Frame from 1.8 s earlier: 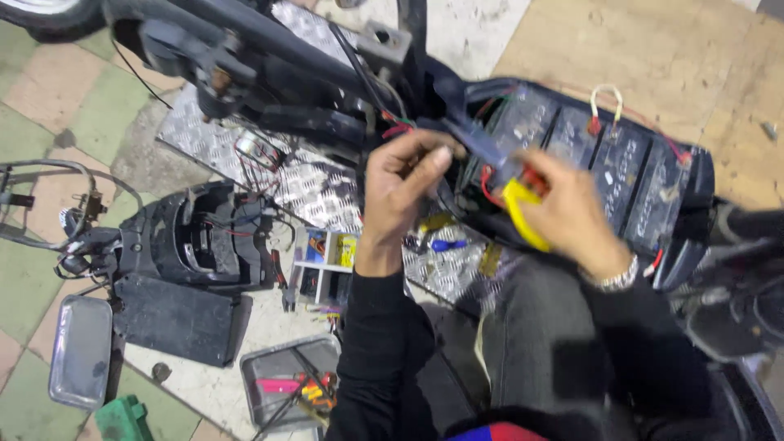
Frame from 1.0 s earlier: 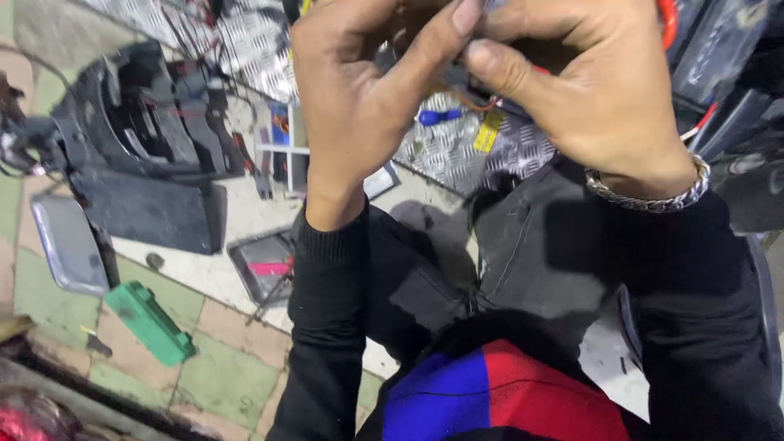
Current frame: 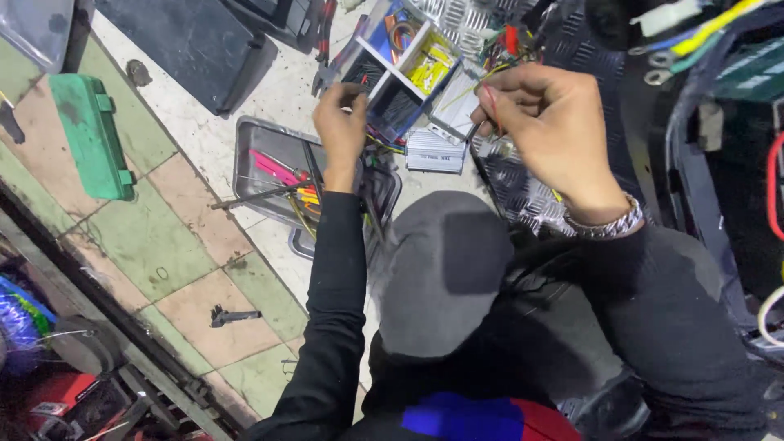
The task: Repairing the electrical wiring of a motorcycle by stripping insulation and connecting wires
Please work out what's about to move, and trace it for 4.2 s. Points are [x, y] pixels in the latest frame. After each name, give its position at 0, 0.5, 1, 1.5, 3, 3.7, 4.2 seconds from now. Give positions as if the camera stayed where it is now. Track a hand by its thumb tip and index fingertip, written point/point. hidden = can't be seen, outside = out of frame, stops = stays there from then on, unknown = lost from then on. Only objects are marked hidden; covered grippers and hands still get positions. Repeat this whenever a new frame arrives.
small connector with green and orange wires: [490, 110] [489, 107] [496, 105] [494, 118] [613, 161] [610, 160] [605, 164]
black heat-shrink sleeve: hidden hidden hidden hidden [587, 132] [603, 135] [610, 132]
left hand: [360, 103]/[356, 93] [366, 70]/[369, 69] [389, 66]/[386, 57] [399, 106]/[400, 112] [579, 94]/[569, 61] [595, 106]/[570, 69] [619, 125]/[590, 79]
right hand: [483, 100]/[480, 96] [490, 101]/[489, 94] [497, 100]/[495, 92] [491, 110]/[489, 103] [627, 157]/[626, 158] [625, 149]/[626, 158] [620, 146]/[616, 142]

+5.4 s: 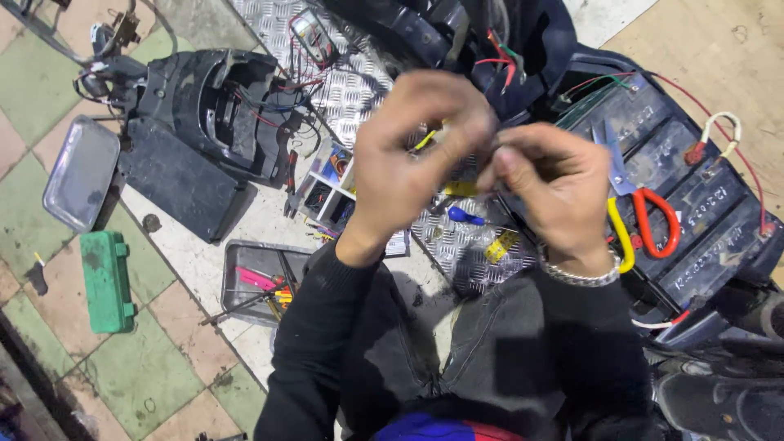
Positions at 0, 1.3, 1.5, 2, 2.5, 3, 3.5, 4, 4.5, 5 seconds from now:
small connector with green and orange wires: [492, 153] [504, 85] [520, 71] [498, 86] [496, 85] [502, 80] [507, 85] [501, 75] [489, 107] [473, 108]
black cable with red and green wires: [500, 51] [482, 15] [482, 20] [480, 16] [478, 21] [482, 17] [473, 27] [476, 24] [468, 28] [459, 29]
left hand: [480, 123]/[477, 113] [492, 68]/[494, 53] [491, 76]/[493, 59] [494, 76]/[494, 49] [492, 72]/[496, 59] [498, 71]/[500, 60] [485, 80]/[496, 62] [485, 81]/[489, 64] [475, 94]/[474, 80] [459, 82]/[460, 74]
right hand: [498, 155]/[494, 145] [540, 68]/[534, 64] [536, 63]/[532, 55] [504, 74]/[504, 67] [507, 69]/[503, 61] [510, 55]/[506, 57] [508, 73]/[505, 82] [521, 81]/[510, 63] [485, 91]/[478, 94] [474, 93]/[465, 94]

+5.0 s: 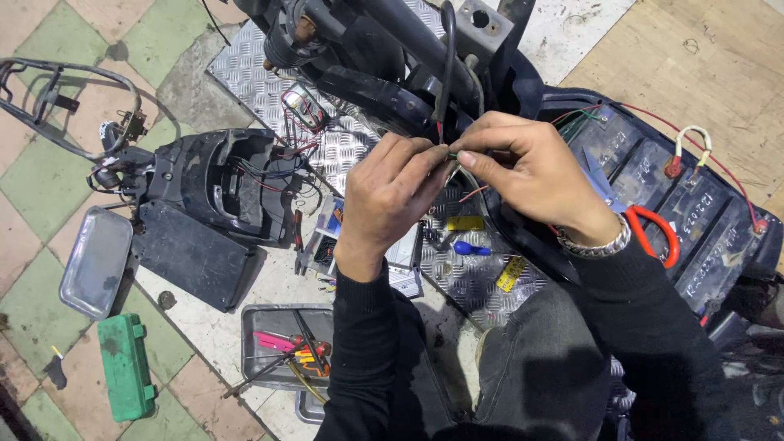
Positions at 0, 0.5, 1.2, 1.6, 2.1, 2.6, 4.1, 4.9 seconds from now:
small connector with green and orange wires: [463, 172] [461, 171] [471, 180] [472, 176] [470, 171] [469, 168] [468, 172] [452, 218]
black cable with red and green wires: [441, 113] [449, 116] [458, 128] [461, 129] [457, 130] [457, 126] [455, 126] [449, 144]
left hand: [448, 154]/[448, 149] [446, 155]/[446, 151] [453, 162]/[450, 154] [444, 172]/[449, 145] [451, 169]/[453, 157] [444, 168]/[452, 150] [452, 165]/[449, 159] [442, 199]/[446, 194]
right hand: [462, 159]/[454, 161] [461, 153]/[454, 149] [464, 163]/[457, 160] [469, 158]/[461, 155] [468, 167]/[463, 159] [468, 164]/[464, 156] [470, 167]/[465, 159] [446, 205]/[436, 216]

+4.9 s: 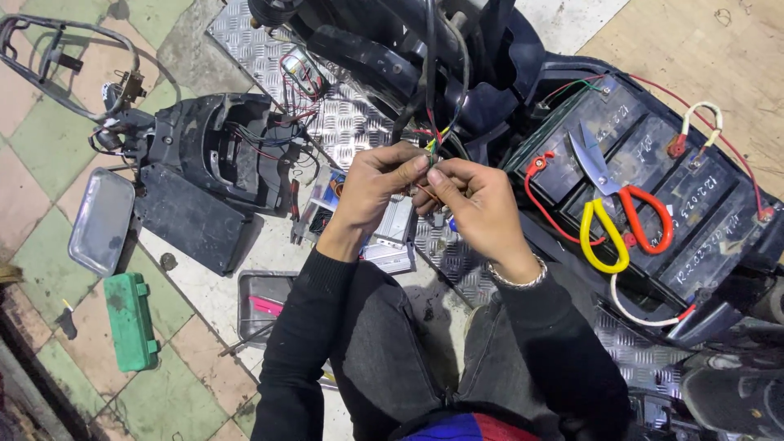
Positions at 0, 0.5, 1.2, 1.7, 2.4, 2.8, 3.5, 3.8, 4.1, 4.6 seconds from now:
small connector with green and orange wires: [430, 186] [427, 188] [427, 211] [416, 213] [412, 152] stops
cable with yellow, green and blue leads: [441, 137] [441, 138] [429, 155] [429, 148] [409, 166] stops
left hand: [422, 166]/[427, 162] [426, 164]/[429, 160] [426, 199]/[415, 186] [411, 177]/[409, 175] [396, 164]/[391, 150] stops
right hand: [422, 172]/[412, 183] [423, 190]/[418, 196] [415, 217]/[416, 213] [407, 213]/[412, 202] [419, 152]/[412, 141] [417, 152]/[412, 142] [417, 151]/[414, 141] [416, 150]/[415, 142] [417, 151]/[415, 142] [421, 146]/[416, 140]

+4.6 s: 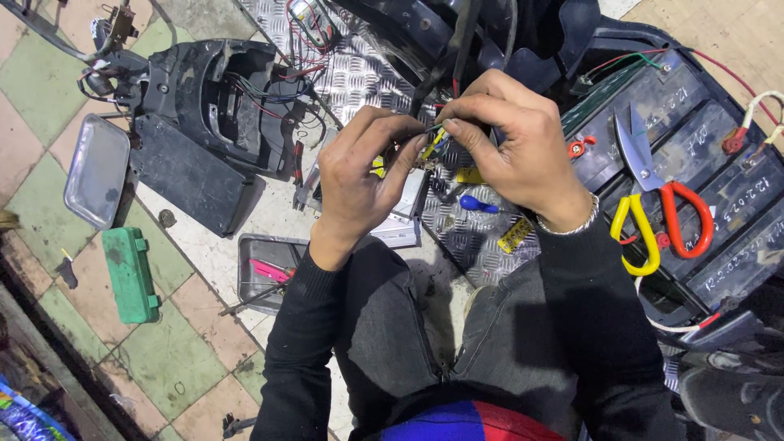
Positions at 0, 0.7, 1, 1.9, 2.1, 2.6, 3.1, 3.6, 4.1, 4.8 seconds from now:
small connector with green and orange wires: [440, 127] [443, 165] [458, 149] [469, 144] [463, 165] [462, 171] [465, 202] [449, 149] [469, 203] [388, 243]
black cable with red and green wires: [457, 76] [455, 76] [459, 72] [457, 78] [463, 79] [463, 81] [444, 88] [444, 97] [460, 81] hidden
cable with yellow, green and blue leads: [435, 145] [435, 145] [435, 145] [435, 145] [461, 118] [469, 114] [462, 121] [454, 141] [462, 136] [462, 136]
left hand: [423, 141]/[419, 128] [442, 180]/[432, 158] [453, 139]/[450, 123] [448, 148]/[434, 146] [436, 146]/[430, 146] [470, 134]/[459, 138] [439, 143]/[436, 147] [437, 159]/[435, 160] [419, 172]/[412, 198] [298, 239]/[299, 238]
right hand: [448, 125]/[443, 117] [444, 148]/[445, 144] [461, 145]/[452, 147] [478, 143]/[483, 147] [469, 161]/[465, 177] [462, 171]/[457, 176] [468, 209]/[458, 204] [449, 137]/[451, 122] [471, 201]/[458, 152] [393, 255]/[391, 243]

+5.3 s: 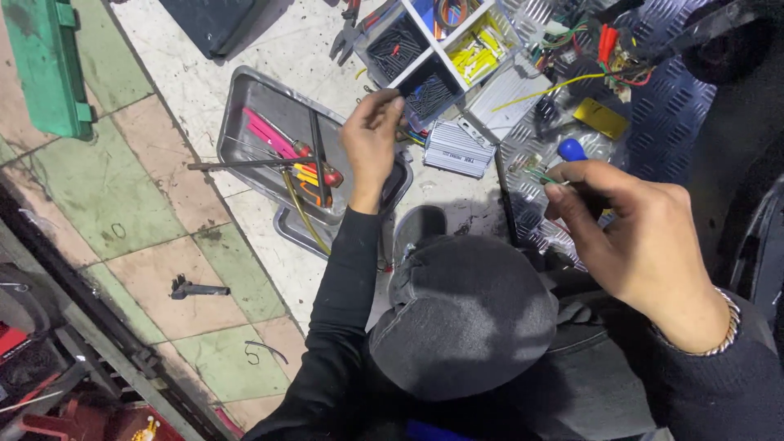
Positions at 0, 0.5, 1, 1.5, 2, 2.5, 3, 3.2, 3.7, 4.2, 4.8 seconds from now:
small connector with green and orange wires: [539, 178] [548, 169] [556, 171] [576, 196] [622, 233] [618, 230] [614, 231] [619, 245] [631, 238] outside hidden
black heat-shrink sleeve: hidden hidden hidden hidden [584, 174] [597, 186] [609, 206] [623, 225] [631, 231] hidden hidden
left hand: [402, 104]/[397, 95] [403, 35]/[403, 34] [401, 36]/[397, 37] [478, 127]/[464, 83] [577, 169]/[575, 131] [586, 185]/[579, 146] [602, 200]/[603, 154] [615, 220]/[625, 157] [625, 246]/[625, 219] outside unknown
right hand: [559, 198]/[555, 179] [560, 187]/[556, 168] [562, 184]/[566, 173] [584, 213]/[580, 203] [629, 254]/[632, 240] [626, 250]/[630, 237] [627, 245]/[623, 231] [615, 254]/[622, 218] [625, 255]/[642, 201] [773, 345]/[783, 324] unknown

